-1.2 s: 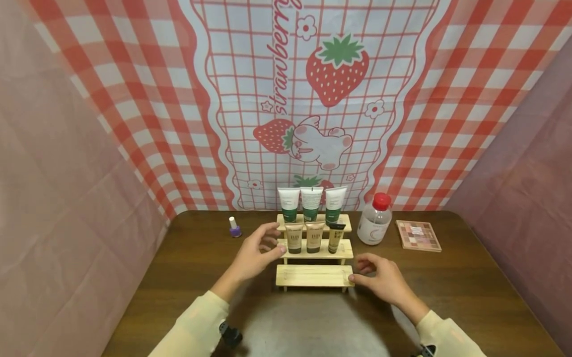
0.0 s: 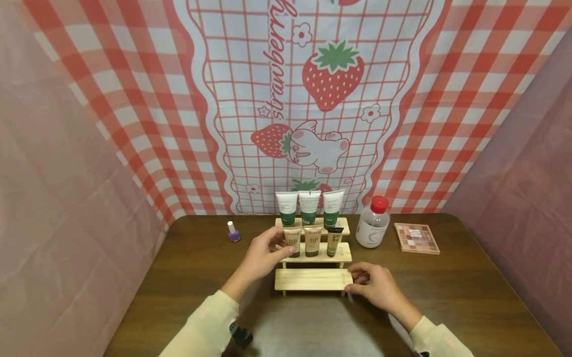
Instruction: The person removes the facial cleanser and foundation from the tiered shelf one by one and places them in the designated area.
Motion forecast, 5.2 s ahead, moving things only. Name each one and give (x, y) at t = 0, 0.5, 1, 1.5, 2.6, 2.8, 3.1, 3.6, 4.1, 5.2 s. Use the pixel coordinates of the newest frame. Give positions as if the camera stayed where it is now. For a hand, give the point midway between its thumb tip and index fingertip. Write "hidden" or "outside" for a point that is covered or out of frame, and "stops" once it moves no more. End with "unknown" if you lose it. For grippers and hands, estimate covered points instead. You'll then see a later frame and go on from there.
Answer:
beige BB cream tube with black cap: (293, 242) (292, 243) (264, 246) (253, 267) (256, 275) (257, 275) (257, 275) (257, 275) (259, 270) (259, 270)
left hand: (293, 243) (291, 243) (265, 242) (253, 259) (254, 268) (254, 268) (253, 268) (251, 268) (276, 238) (308, 238)

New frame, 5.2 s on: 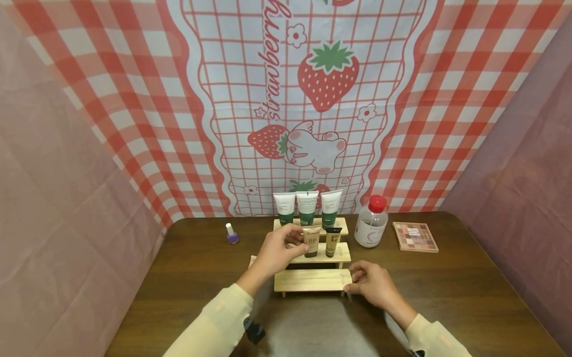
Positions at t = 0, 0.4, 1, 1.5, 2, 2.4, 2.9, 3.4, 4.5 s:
beige BB cream tube with black cap: (311, 242) (311, 242) (308, 243) (254, 251) (228, 273) (228, 277) stops
left hand: (307, 239) (309, 240) (305, 240) (254, 243) (229, 261) (229, 267) (229, 269) (227, 270) (296, 238)

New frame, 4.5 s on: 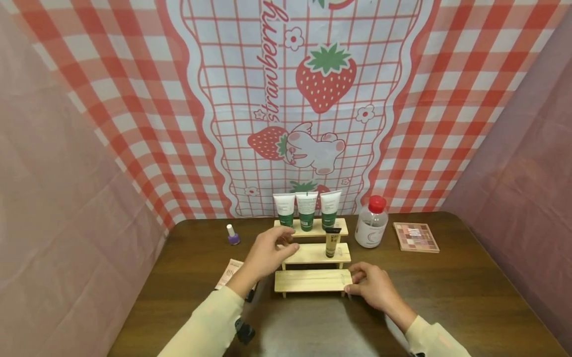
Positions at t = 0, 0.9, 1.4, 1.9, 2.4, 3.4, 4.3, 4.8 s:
small gold and black concealer tube: (332, 242) (332, 241) (331, 242) (332, 242) (332, 242) (251, 253) (207, 276) (208, 280)
left hand: (296, 238) (329, 237) (331, 238) (332, 240) (332, 239) (252, 246) (209, 267) (208, 273)

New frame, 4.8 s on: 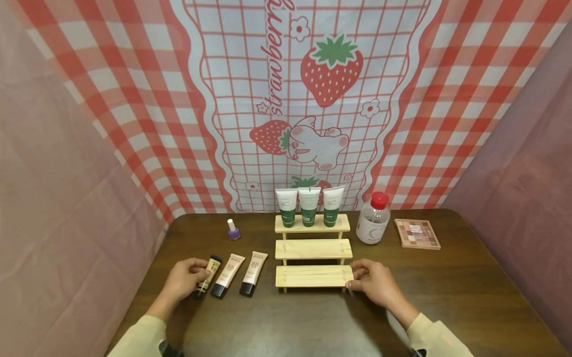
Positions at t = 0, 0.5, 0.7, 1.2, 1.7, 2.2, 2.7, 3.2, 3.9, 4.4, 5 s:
white and green facial cleanser tube: (287, 206) (287, 206) (287, 206) (287, 206) (287, 206) (287, 206) (287, 207) (287, 207) (287, 207) (280, 211) (251, 276)
left hand: (209, 268) (209, 270) (207, 270) (207, 270) (246, 230) (281, 210) (287, 209) (287, 210) (286, 209) (280, 214) (250, 274)

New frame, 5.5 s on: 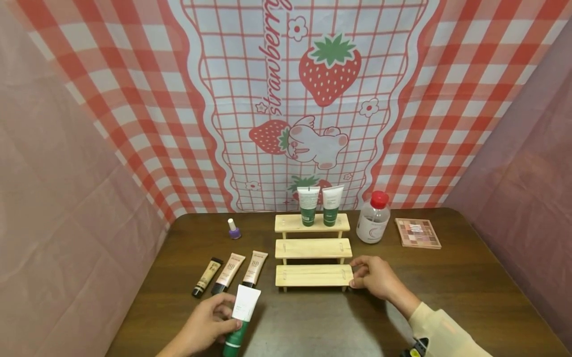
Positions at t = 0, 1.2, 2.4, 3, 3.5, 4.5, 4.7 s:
white and green facial cleanser tube: (240, 320) (237, 330) stops
left hand: (241, 313) (236, 329) (237, 289) (283, 217) (301, 203) (306, 204) (307, 205)

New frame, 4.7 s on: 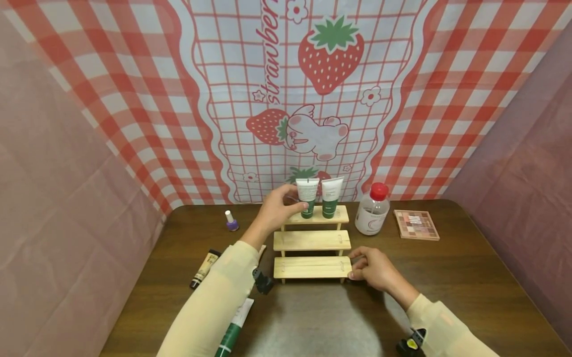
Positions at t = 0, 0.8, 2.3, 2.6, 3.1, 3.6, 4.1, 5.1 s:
white and green facial cleanser tube: (307, 197) (301, 199) (210, 307) (207, 320) (205, 323) (206, 325) stops
left hand: (305, 198) (299, 198) (211, 297) (208, 310) (205, 315) stops

